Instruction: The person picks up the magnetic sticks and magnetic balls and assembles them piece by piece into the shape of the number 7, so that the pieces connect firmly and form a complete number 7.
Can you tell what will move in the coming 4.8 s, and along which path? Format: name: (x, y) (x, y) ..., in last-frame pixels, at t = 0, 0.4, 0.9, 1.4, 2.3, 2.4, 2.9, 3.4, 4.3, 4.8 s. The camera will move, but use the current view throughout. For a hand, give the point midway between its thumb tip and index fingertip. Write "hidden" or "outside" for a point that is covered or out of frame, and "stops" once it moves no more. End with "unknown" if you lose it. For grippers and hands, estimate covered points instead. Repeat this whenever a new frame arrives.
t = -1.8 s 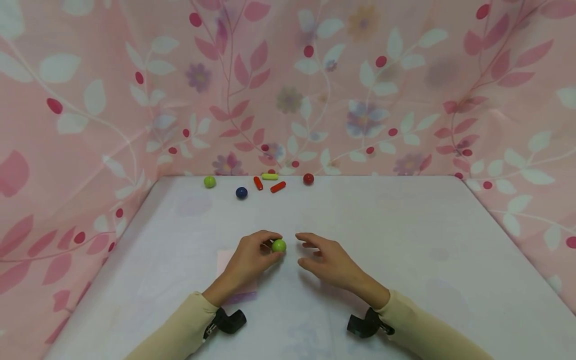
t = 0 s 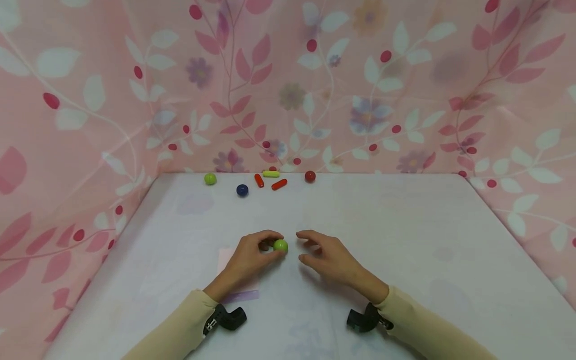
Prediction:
red magnetic stick: (280, 184) (280, 184) (280, 184) (280, 184) (280, 184) (278, 184) (284, 190) (284, 189) (287, 195) (291, 208)
right hand: (296, 247) (299, 222) (296, 199) (295, 189) (279, 181) (279, 182) (282, 191) (281, 191) (284, 197) (289, 210)

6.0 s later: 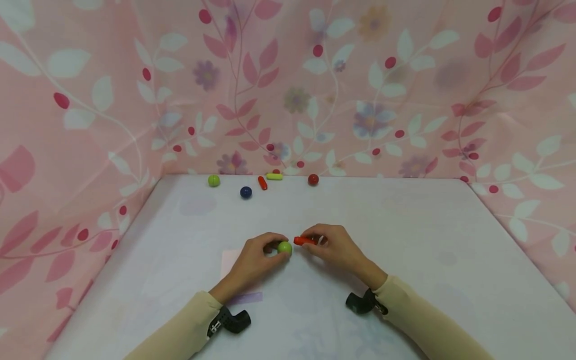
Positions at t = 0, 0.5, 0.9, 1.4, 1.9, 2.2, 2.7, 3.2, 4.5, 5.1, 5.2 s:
right hand: (300, 245) (298, 253) (298, 253) (298, 254) (297, 254) (297, 253) (299, 251) (299, 252) (314, 197) (315, 172) (315, 170)

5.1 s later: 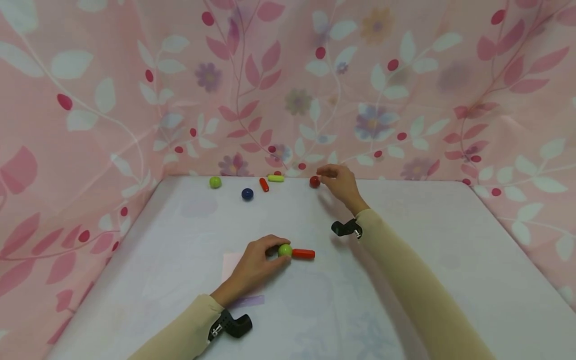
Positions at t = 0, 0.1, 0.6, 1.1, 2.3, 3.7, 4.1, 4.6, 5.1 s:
red magnetic ball: (314, 182) (314, 182) (315, 185) (317, 184) (317, 192) (329, 227) (327, 237) (324, 247) (323, 251)
right hand: (317, 174) (317, 172) (315, 181) (314, 184) (315, 192) (328, 227) (325, 237) (323, 249) (320, 253)

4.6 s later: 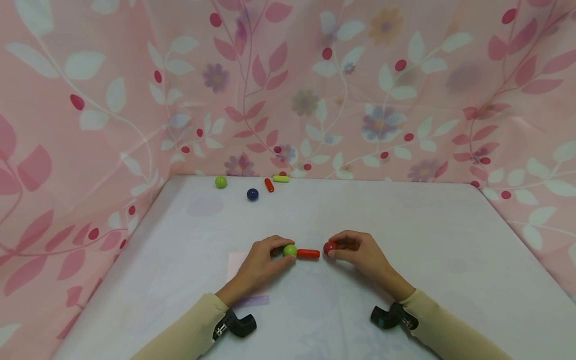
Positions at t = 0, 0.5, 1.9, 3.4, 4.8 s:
right hand: (327, 250) (325, 254) (324, 258) (322, 256) (314, 250)

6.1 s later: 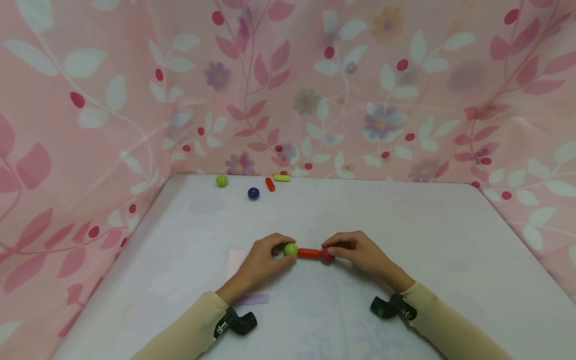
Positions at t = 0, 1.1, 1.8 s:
left hand: (293, 252) (292, 252) (271, 197)

